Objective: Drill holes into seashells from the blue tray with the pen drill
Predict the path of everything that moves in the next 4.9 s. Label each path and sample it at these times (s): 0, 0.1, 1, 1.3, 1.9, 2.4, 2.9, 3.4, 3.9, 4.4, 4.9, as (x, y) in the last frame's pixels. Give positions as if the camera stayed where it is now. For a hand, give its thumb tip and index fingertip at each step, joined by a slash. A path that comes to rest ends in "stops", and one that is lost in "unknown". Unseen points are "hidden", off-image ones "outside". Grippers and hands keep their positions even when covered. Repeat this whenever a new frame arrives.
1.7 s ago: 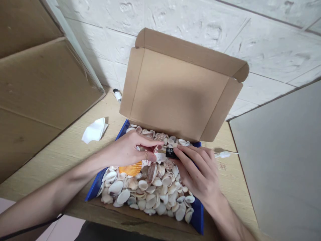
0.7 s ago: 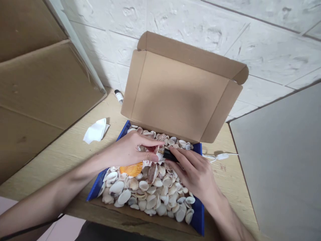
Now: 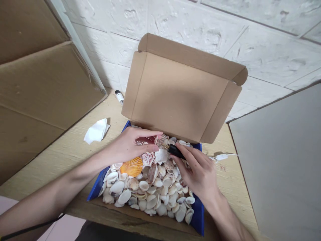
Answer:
small white seashell: (155, 140) (155, 138) (155, 137) (155, 139) (155, 139) (155, 139) (156, 140) (157, 145) (157, 151) (158, 149) (157, 141)
left hand: (160, 147)/(163, 134) (160, 146)/(162, 131) (158, 142)/(163, 131) (158, 143)/(164, 133) (158, 143)/(164, 133) (157, 143)/(163, 133) (157, 144)/(164, 134) (156, 149)/(164, 139) (159, 158)/(167, 145) (160, 156)/(168, 143) (160, 148)/(165, 135)
right hand: (176, 156)/(175, 144) (176, 155)/(176, 143) (178, 155)/(176, 142) (178, 155)/(176, 142) (178, 156)/(177, 144) (177, 156)/(177, 144) (177, 156)/(177, 144) (176, 157)/(174, 145) (173, 161)/(171, 149) (174, 160)/(173, 147) (178, 156)/(178, 143)

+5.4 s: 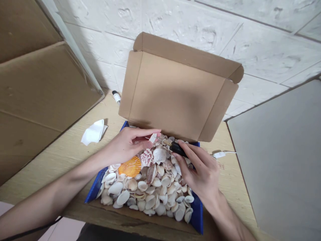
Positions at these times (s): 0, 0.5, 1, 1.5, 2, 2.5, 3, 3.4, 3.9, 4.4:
black pen drill: (177, 149) (177, 149) (177, 149) (176, 150) (175, 152) (174, 153) stops
small white seashell: (153, 138) (153, 140) (154, 141) (155, 147) (154, 150) (154, 152) stops
left hand: (154, 142)/(161, 131) (154, 141)/(162, 134) (154, 144)/(163, 137) (155, 151)/(163, 143) (156, 155)/(165, 145) (157, 158)/(165, 147) stops
right hand: (178, 154)/(177, 141) (177, 154)/(177, 142) (178, 155)/(177, 143) (179, 154)/(176, 142) (177, 157)/(175, 145) (178, 156)/(173, 144) stops

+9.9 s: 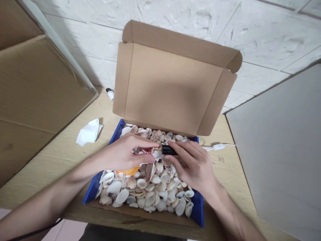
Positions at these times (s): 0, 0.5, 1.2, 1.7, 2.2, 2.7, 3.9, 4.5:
black pen drill: (170, 150) (169, 150) (169, 150) (169, 150) (168, 151) (168, 151) (176, 145) (171, 148)
small white seashell: (153, 151) (153, 151) (152, 152) (152, 152) (152, 151) (152, 151) (145, 134) (151, 146)
left hand: (156, 158)/(162, 146) (155, 158)/(162, 146) (156, 158)/(162, 147) (156, 158)/(162, 147) (155, 158)/(161, 146) (155, 157)/(160, 145) (154, 139)/(159, 130) (153, 141)/(153, 143)
right hand: (169, 155)/(168, 143) (169, 155)/(167, 143) (168, 156)/(166, 143) (168, 156)/(166, 143) (167, 157)/(166, 144) (167, 157)/(166, 145) (174, 150)/(174, 138) (170, 153)/(171, 142)

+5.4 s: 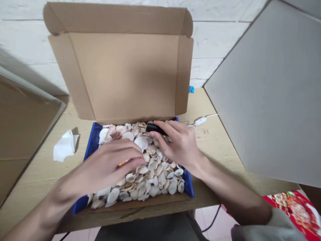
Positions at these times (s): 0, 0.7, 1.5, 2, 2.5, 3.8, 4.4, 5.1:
black pen drill: (155, 129) (155, 130) (155, 128) (154, 126) (154, 126) (148, 138) (144, 136) (146, 137)
small white seashell: hidden hidden hidden hidden hidden (113, 137) (117, 141) (119, 140)
left hand: (141, 157)/(142, 164) (151, 170)/(161, 164) (130, 147)/(142, 147) (139, 162)/(149, 149) (140, 160)/(151, 155) (108, 133)/(123, 129) (117, 147)/(129, 135) (116, 145)/(128, 132)
right hand: (152, 132)/(154, 123) (152, 132)/(153, 124) (153, 130)/(154, 122) (153, 129)/(153, 122) (152, 130)/(153, 122) (147, 143)/(148, 134) (147, 140)/(141, 126) (144, 142)/(148, 134)

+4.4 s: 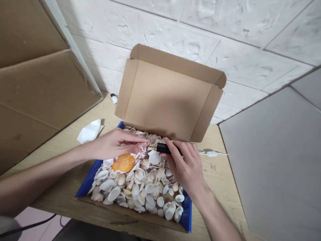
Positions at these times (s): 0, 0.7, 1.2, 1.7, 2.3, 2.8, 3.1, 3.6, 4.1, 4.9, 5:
black pen drill: (164, 148) (164, 150) (167, 147) (166, 147) (164, 149) (161, 152) (155, 157) (156, 154) (161, 152) (164, 147) (166, 147)
small white seashell: (140, 143) (141, 143) (140, 146) (140, 146) (141, 146) (141, 150) (139, 155) (139, 151) (140, 146) (139, 143) (139, 143)
left hand: (139, 148)/(150, 142) (138, 146)/(149, 139) (137, 148)/(148, 142) (140, 149)/(151, 142) (141, 148)/(150, 140) (141, 152)/(151, 144) (141, 158)/(150, 151) (141, 160)/(152, 143) (141, 152)/(146, 143) (139, 148)/(148, 138) (139, 147)/(148, 138)
right hand: (165, 152)/(165, 139) (161, 154)/(165, 147) (166, 151)/(168, 139) (166, 152)/(168, 140) (165, 152)/(166, 141) (158, 158)/(163, 149) (152, 167)/(155, 149) (157, 161)/(156, 146) (161, 158)/(161, 143) (167, 153)/(166, 141) (170, 152)/(166, 140)

